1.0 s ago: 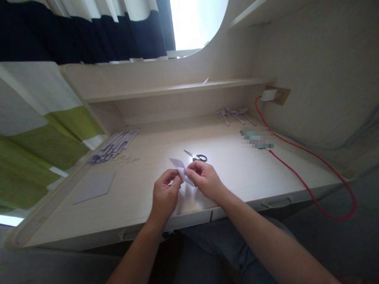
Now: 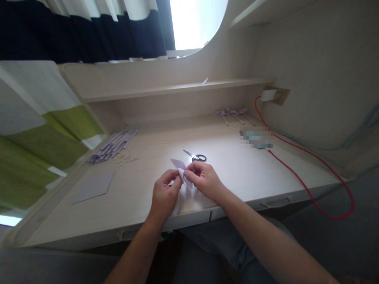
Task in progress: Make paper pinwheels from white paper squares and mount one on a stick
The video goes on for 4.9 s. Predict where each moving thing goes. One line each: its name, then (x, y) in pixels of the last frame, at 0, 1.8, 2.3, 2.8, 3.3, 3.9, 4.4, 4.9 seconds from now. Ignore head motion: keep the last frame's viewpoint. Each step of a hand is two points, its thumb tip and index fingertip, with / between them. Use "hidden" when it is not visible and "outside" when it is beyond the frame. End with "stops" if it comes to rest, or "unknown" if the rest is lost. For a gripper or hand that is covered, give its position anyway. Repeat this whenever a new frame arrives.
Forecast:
white paper pinwheel head: (182, 172) (170, 169) (171, 159) (172, 151) (171, 152) (175, 150) stops
left hand: (184, 175)/(186, 176) (168, 165)/(171, 161) unknown
right hand: (185, 173)/(187, 177) (198, 177)/(202, 179) (187, 173)/(192, 174) (174, 150)/(175, 154) (171, 151)/(171, 152) (172, 149)/(178, 153) (172, 151)/(176, 155) (171, 150)/(175, 154)

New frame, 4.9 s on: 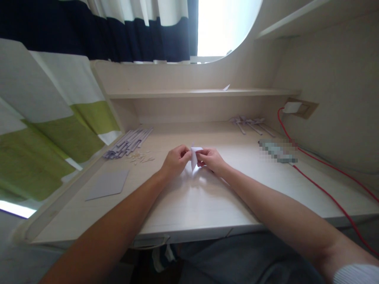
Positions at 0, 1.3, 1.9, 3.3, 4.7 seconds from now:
white paper pinwheel head: (195, 156) (193, 154) (196, 154) (195, 156) (205, 149)
right hand: (193, 154)/(195, 159) (195, 156)/(192, 158) (195, 153)/(195, 158) (196, 152)/(197, 160) (206, 148)/(204, 149)

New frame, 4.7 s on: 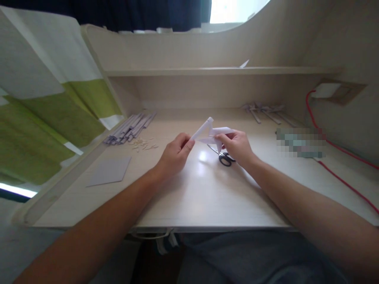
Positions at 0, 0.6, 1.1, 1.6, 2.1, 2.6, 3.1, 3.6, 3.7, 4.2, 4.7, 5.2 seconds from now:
white paper pinwheel head: (214, 137) (212, 137) (208, 138) (208, 138) (208, 138) (208, 139) (208, 140) (208, 140) (207, 139) (206, 136) (206, 138) (188, 110)
rolled white paper stick: (198, 133) (196, 138) (193, 140) (195, 139) (195, 139) (196, 141) (198, 143) (198, 142) (197, 141) (195, 140) (195, 140) (181, 150)
left hand: (194, 140)/(193, 146) (194, 143)/(196, 140) (195, 143)/(194, 140) (196, 141)/(198, 139) (196, 142)/(197, 139) (196, 142)/(200, 138) (198, 145)/(200, 141) (197, 145)/(198, 140) (196, 144)/(198, 138) (194, 142)/(198, 136) (195, 142)/(199, 136) (187, 126)/(190, 126)
right hand: (216, 136)/(213, 138) (215, 137)/(214, 141) (210, 137)/(209, 141) (209, 137)/(208, 141) (209, 137)/(208, 141) (208, 138)/(207, 142) (207, 140)/(207, 144) (208, 139)/(208, 145) (210, 139)/(209, 145) (209, 140)/(206, 140) (209, 141)/(208, 143) (200, 149)/(201, 150)

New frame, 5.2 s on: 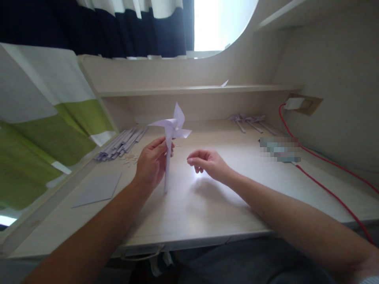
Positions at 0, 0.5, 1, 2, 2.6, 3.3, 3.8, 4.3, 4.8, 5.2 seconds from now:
white paper pinwheel head: (174, 127) (195, 120) (192, 123) (155, 119) (210, 107) (227, 117) stops
rolled white paper stick: (168, 163) (188, 154) (188, 153) (175, 149) (221, 127) (230, 125) stops
left hand: (173, 142)/(176, 141) (179, 146)/(185, 139) (181, 150)/(186, 146) (175, 140)/(176, 144) (192, 156)/(192, 156) (200, 160)/(203, 159) (197, 160)/(201, 158) (182, 156)/(186, 154) (152, 153)/(149, 156) (119, 186)/(109, 189)
right hand: (187, 161)/(188, 162) (183, 167)/(187, 174) (186, 164)/(189, 170) (186, 170)/(195, 178) (222, 143)/(224, 142) (230, 134)/(234, 132) (235, 134)/(239, 132) (209, 141)/(215, 147) (210, 167)/(217, 166) (211, 169)/(212, 169)

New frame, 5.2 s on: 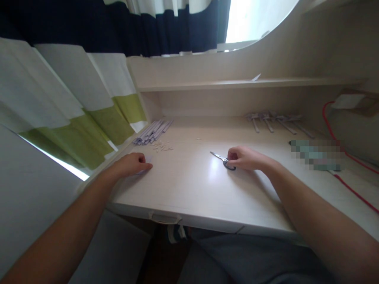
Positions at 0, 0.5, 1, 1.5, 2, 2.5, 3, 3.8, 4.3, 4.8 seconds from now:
white paper square: (137, 170) (141, 167) (141, 167) (142, 167) (142, 165) (208, 148) (211, 150) (208, 163) (207, 156) (212, 160)
left hand: (151, 166)/(144, 166) (146, 166)/(144, 168) (147, 166)/(144, 167) (146, 166)/(143, 168) (143, 162)/(141, 165) (201, 151)/(199, 153) (200, 151)/(201, 152) (206, 147)/(205, 150) (204, 147)/(203, 150) (211, 154)/(213, 157)
right hand: (230, 164)/(231, 164) (225, 162)/(225, 162) (225, 162)/(225, 162) (225, 161)/(225, 161) (225, 161)/(225, 161) (219, 150)/(216, 134) (222, 151)/(220, 147) (222, 161)/(216, 154) (217, 163)/(215, 163) (219, 156)/(220, 158)

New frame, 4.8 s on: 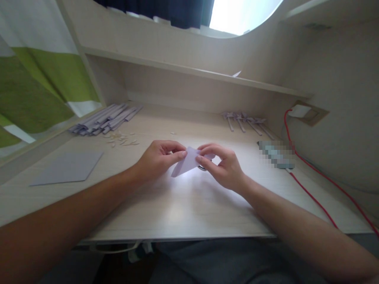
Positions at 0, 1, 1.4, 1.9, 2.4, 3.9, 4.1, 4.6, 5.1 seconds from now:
white paper square: (188, 161) (190, 165) (190, 165) (191, 165) (190, 156) (188, 151) (188, 150) (189, 150) (196, 154)
left hand: (188, 154)/(190, 157) (188, 158)/(191, 160) (188, 158)/(191, 160) (188, 159)/(191, 161) (186, 151)/(186, 153) (183, 146)/(182, 145) (183, 146)/(182, 146) (183, 147)/(182, 146) (188, 157)/(183, 159)
right hand: (198, 157)/(198, 159) (196, 160)/(199, 160) (196, 160)/(199, 160) (196, 160)/(199, 161) (201, 153)/(202, 146) (205, 144)/(206, 145) (206, 144)/(206, 146) (208, 142)/(208, 144) (197, 155)/(196, 153)

